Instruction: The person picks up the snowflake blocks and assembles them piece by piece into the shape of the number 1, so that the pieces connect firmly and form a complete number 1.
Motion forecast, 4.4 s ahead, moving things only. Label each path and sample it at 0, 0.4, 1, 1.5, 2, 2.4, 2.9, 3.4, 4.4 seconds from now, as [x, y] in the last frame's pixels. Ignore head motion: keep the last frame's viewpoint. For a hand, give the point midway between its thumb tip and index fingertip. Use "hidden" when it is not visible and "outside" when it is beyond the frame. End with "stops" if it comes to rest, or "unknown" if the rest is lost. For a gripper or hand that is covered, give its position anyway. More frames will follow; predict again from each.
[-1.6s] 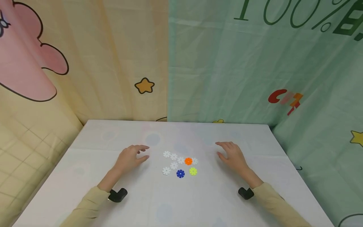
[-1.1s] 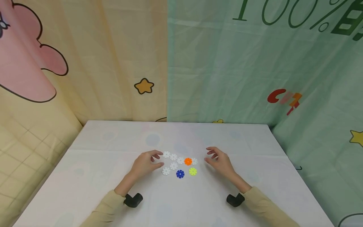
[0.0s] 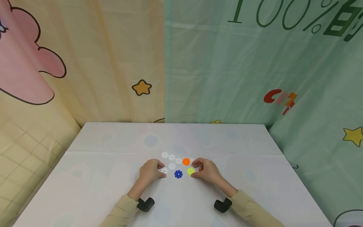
white snowflake block: [164, 170] [164, 171] [163, 170] [164, 156] [173, 149] [176, 148] [177, 147] [177, 149] [177, 151]
yellow snowflake block: [191, 171] [191, 171] [191, 171] [190, 162] [187, 150] [184, 145] [183, 143] [183, 146] [182, 148]
left hand: [163, 173] [163, 173] [162, 171] [164, 155] [170, 149] [175, 148] stops
right hand: [190, 171] [190, 173] [191, 171] [189, 161] [186, 149] [184, 144] [184, 144] [184, 147] [182, 149]

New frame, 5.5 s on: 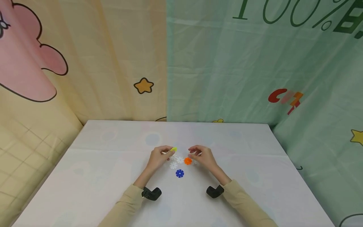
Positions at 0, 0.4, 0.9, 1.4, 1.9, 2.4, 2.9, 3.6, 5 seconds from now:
yellow snowflake block: [174, 149] [175, 151] [176, 152] [178, 152] [179, 151] [180, 151] [179, 152] [176, 154] [174, 158]
orange snowflake block: [188, 161] [188, 161] [187, 159] [187, 150] [185, 147] [184, 149] [183, 150] [182, 152] [177, 153]
left hand: [172, 151] [173, 154] [174, 154] [176, 155] [178, 155] [179, 154] [178, 155] [180, 154] [175, 155]
right hand: [187, 154] [186, 161] [187, 158] [185, 148] [183, 145] [183, 146] [182, 149] [182, 147] [191, 161]

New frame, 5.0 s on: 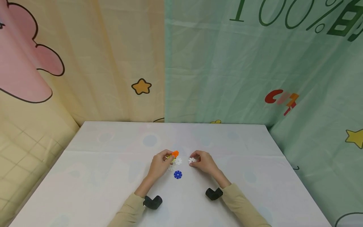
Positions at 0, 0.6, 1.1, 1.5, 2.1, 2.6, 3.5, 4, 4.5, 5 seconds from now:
orange snowflake block: [175, 154] [177, 152] [178, 153] [179, 154] [179, 154] [178, 154] [168, 154] [167, 154] [172, 158] [172, 159]
white snowflake block: [192, 161] [189, 153] [187, 148] [185, 149] [184, 151] [183, 154] [172, 153] stops
blue snowflake block: [178, 175] [178, 175] [178, 175] [178, 175] [178, 175] [178, 175] [178, 175] [177, 175] [178, 173] [182, 165]
right hand: [189, 162] [188, 151] [185, 147] [183, 148] [181, 149] [182, 150] [180, 160] [176, 172] [176, 176] [181, 164]

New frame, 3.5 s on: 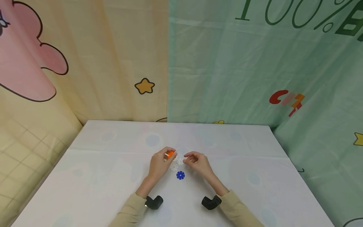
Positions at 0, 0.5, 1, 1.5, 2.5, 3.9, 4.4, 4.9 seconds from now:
orange snowflake block: [171, 154] [170, 154] [175, 158] [175, 159] hidden [171, 150] [170, 153] [162, 152]
white snowflake block: [175, 153] [176, 151] [176, 150] [174, 152] [179, 151] [176, 146] [175, 149] [166, 148]
blue snowflake block: [180, 175] [180, 175] [181, 174] [185, 166] [184, 145] [181, 144] [180, 146] [171, 145]
left hand: [175, 154] [175, 151] [175, 152] [175, 155] [178, 152] [178, 145] [177, 149] [170, 147]
right hand: [183, 160] [179, 172] [179, 176] [184, 165] [184, 144] [180, 141] [180, 143] [179, 152]

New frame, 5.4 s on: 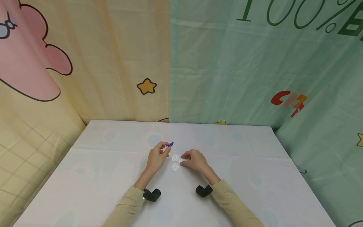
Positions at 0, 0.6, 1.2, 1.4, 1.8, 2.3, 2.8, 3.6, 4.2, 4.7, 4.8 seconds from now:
blue snowflake block: [171, 144] [174, 146] [177, 147] [178, 148] [179, 148] [180, 148] [179, 147] [171, 147] [161, 145] [163, 147] [164, 147]
white snowflake block: [182, 161] [183, 155] [185, 145] [185, 142] [184, 143] [184, 143] [183, 143] [176, 143] [165, 144] stops
left hand: [169, 147] [172, 148] [175, 150] [177, 151] [178, 151] [178, 151] [178, 150] [172, 145] [164, 144] stops
right hand: [179, 162] [182, 154] [184, 143] [184, 141] [183, 141] [183, 142] [182, 142] [181, 144] [175, 155] [174, 158] [175, 157]

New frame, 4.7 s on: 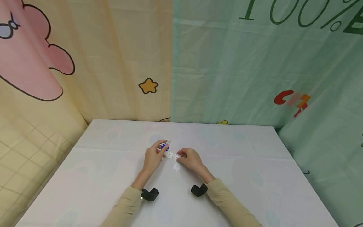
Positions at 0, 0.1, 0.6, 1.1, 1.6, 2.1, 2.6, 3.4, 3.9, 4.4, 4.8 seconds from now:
blue snowflake block: [164, 147] [165, 147] [167, 149] [170, 151] [172, 152] [175, 152] [176, 153] [168, 152] [165, 152] [163, 151] hidden
white snowflake block: [168, 143] [169, 143] [171, 145] [174, 148] [177, 149] [179, 149] [180, 149] [173, 148] [169, 148] hidden hidden
white snowflake block: [176, 157] [177, 156] [182, 149] [184, 143] [183, 143] [184, 145] [184, 145] [179, 146] [174, 146] [169, 147] [170, 146]
left hand: [167, 144] [167, 144] [170, 147] [174, 150] [176, 151] [178, 151] [179, 151] [174, 150] [171, 149] stops
right hand: [176, 158] [176, 157] [181, 147] [183, 141] [182, 142] [183, 143] [183, 143] [180, 144] [177, 147] [175, 163] [176, 167]

